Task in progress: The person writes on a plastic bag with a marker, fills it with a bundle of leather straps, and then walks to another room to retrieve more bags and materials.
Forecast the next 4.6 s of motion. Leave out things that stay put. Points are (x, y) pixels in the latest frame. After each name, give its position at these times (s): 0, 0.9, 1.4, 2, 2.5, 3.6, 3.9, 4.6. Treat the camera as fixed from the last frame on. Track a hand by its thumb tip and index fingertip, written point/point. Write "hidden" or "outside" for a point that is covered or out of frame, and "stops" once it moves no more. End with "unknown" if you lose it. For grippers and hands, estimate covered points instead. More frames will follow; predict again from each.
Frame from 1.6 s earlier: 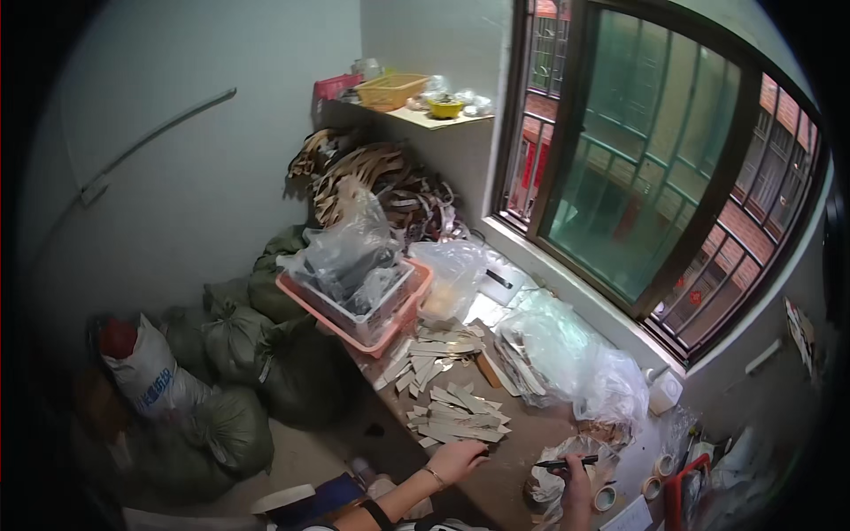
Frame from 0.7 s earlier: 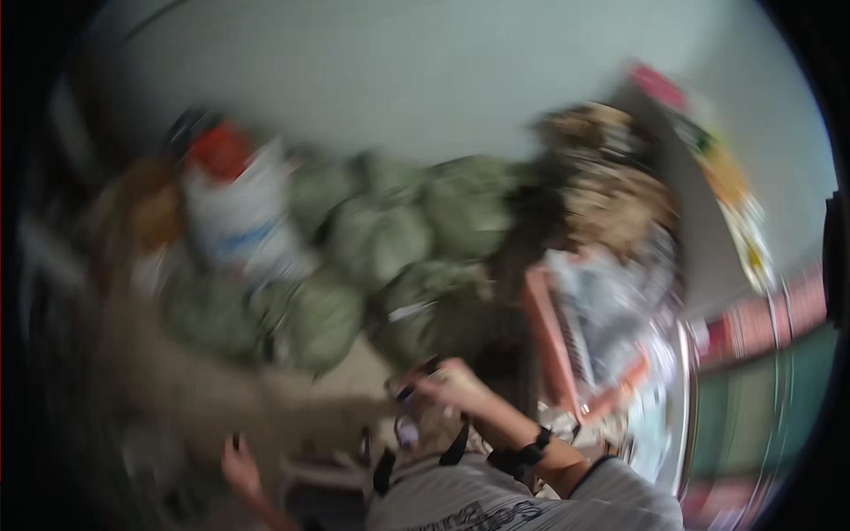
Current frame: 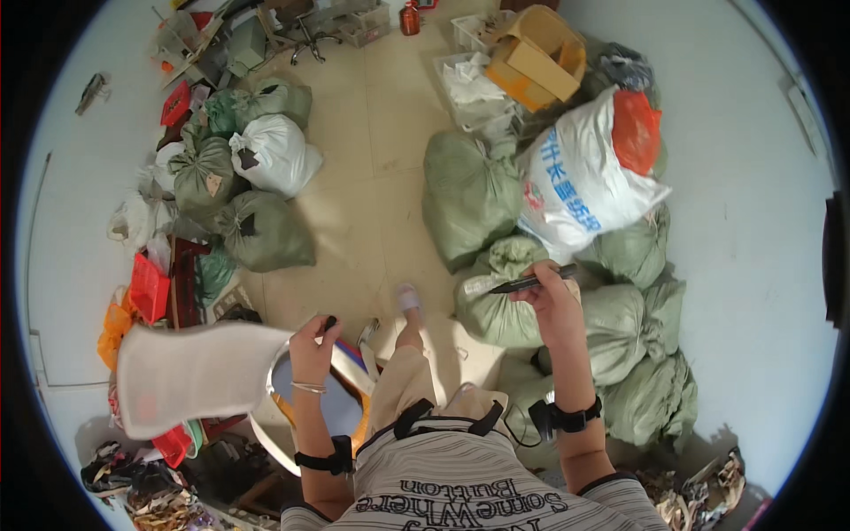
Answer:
black marker: (531, 280) outside outside outside outside hidden hidden hidden
black marker cap: (327, 325) (319, 4) outside outside hidden hidden hidden hidden
left hand: (339, 328)/(334, 320) (317, 3)/(320, 8) outside outside/(245, 0) (210, 14)/(212, 17) (223, 3)/(223, 6) outside outside
right hand: (544, 268)/(533, 273) outside outside outside outside outside outside outside

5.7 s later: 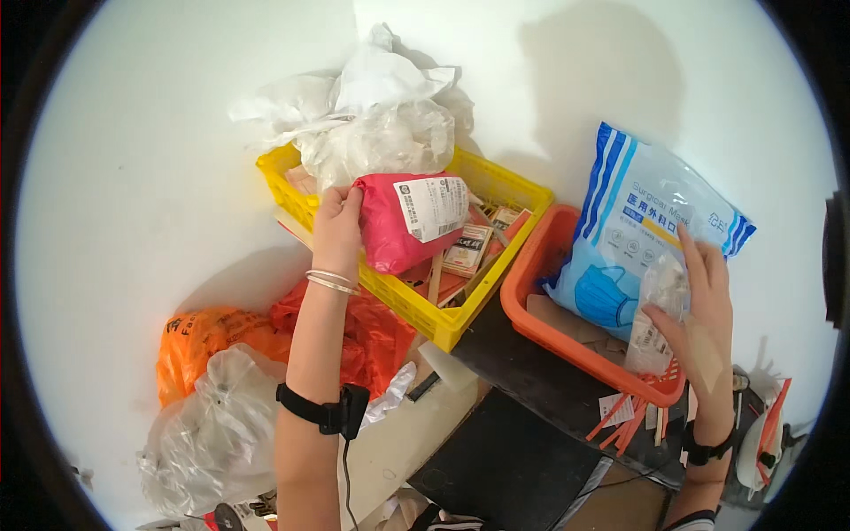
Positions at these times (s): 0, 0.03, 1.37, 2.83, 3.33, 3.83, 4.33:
pink plastic parcel: (409, 218) (408, 218) (479, 255) hidden hidden hidden hidden
left hand: (360, 188)/(365, 193) (360, 187)/(366, 192) (265, 364)/(273, 331) unknown
right hand: (657, 337)/(663, 269) (649, 326)/(656, 251) (593, 350)/(591, 251) unknown

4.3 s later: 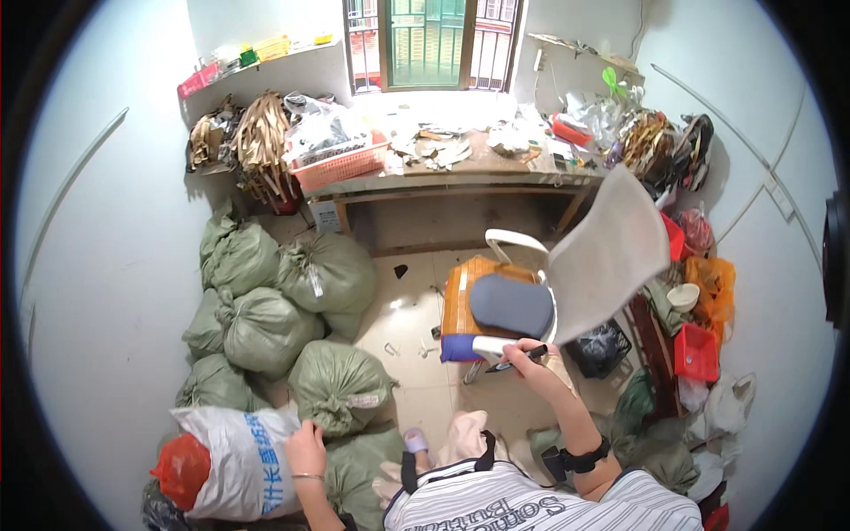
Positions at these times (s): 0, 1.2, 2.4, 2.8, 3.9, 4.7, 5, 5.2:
black marker: (522, 357) (514, 122) (524, 114) (530, 137) (493, 144) stops
white swivel office chair: (531, 303) (506, 140) hidden hidden hidden hidden hidden hidden
translucent plastic bag: hidden (474, 83) (496, 99) (498, 117) (491, 141) (495, 150) stops
left hand: (322, 431)/(318, 435) (427, 129)/(427, 130) (490, 127)/(492, 129) (485, 149)/(487, 152) (486, 160)/(473, 149) stops
right hand: (508, 351)/(507, 363) (507, 120)/(507, 128) (521, 114)/(521, 113) (529, 137)/(528, 136) (489, 143)/(488, 144) stops

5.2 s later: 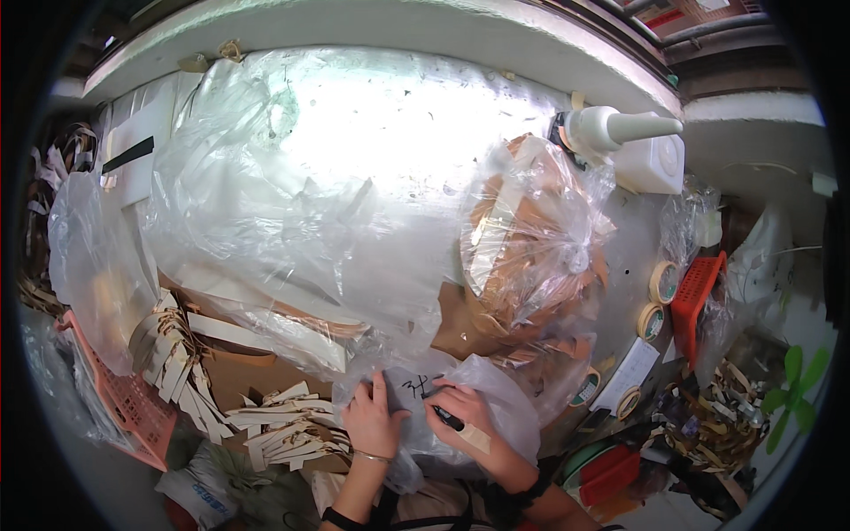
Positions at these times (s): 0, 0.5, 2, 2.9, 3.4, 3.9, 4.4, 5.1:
black marker: (445, 414) (584, 234) (549, 475) (535, 451) stops
left hand: (406, 418)/(374, 369) (468, 359)/(485, 306) (478, 429)/(496, 415) (445, 460)/(464, 435) (442, 459)/(460, 426) stops
right hand: (430, 409)/(429, 404) (585, 244)/(575, 187) (546, 473)/(565, 448) (536, 438)/(518, 451) stops

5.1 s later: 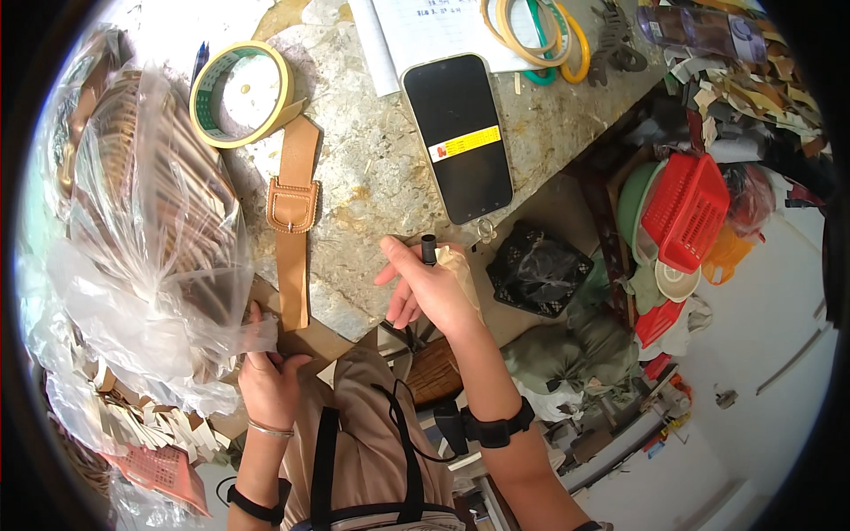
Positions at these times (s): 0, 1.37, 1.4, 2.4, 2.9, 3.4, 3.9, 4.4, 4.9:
black marker: (428, 258) (433, 257) (432, 258) (254, 515) outside outside (233, 355) (240, 385) (240, 385)
black marker cap: (275, 358) (277, 358) (276, 359) (217, 488) outside outside (267, 464) (266, 395) (266, 395)
bundle of cream leather straps with buckles: (157, 427) (157, 427) (157, 427) (157, 427) (157, 427) (157, 427) (157, 427) (180, 424) (195, 446)
left hand: (301, 360)/(249, 307) (307, 361)/(254, 307) (305, 360)/(253, 307) (229, 489)/(175, 465) outside outside (234, 430)/(232, 427) (219, 394)/(204, 393) (218, 412)/(203, 407)
right hand: (386, 240)/(385, 280) (389, 240)/(388, 280) (388, 239)/(387, 279) (180, 484)/(213, 472) unknown

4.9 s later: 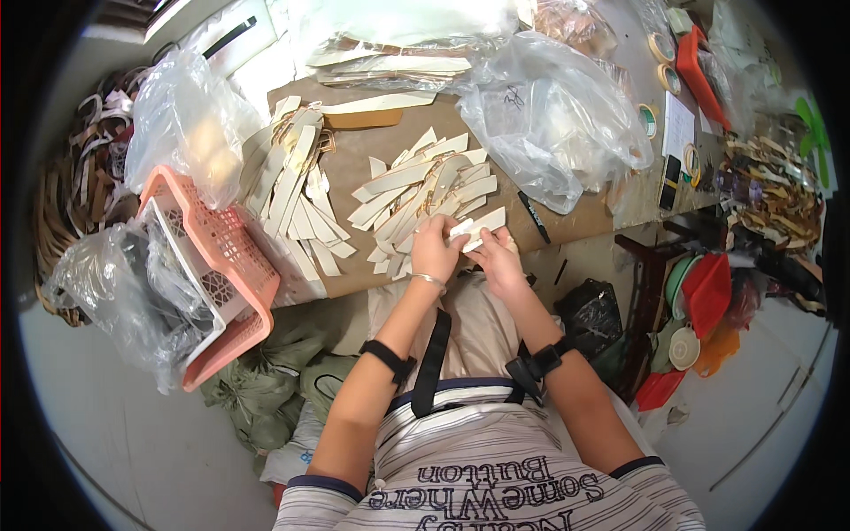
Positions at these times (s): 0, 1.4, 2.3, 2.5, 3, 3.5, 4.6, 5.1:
bundle of cream leather straps with buckles: (475, 230) (490, 250) (499, 260) (504, 263) (488, 263) (483, 258) (470, 231) (469, 227)
left hand: (460, 236)/(452, 222) (451, 221)/(445, 221) (466, 232)/(456, 236) (438, 225)/(427, 210) (461, 241)/(452, 241) (467, 232)/(457, 228) (434, 210)/(426, 195) (437, 225)/(432, 225)
right hand: (481, 229)/(481, 221) (485, 236)/(488, 219) (487, 254)/(491, 225) (499, 253)/(499, 234) (492, 255)/(489, 233) (483, 249)/(485, 231) (476, 223)/(473, 204) (473, 224)/(473, 205)

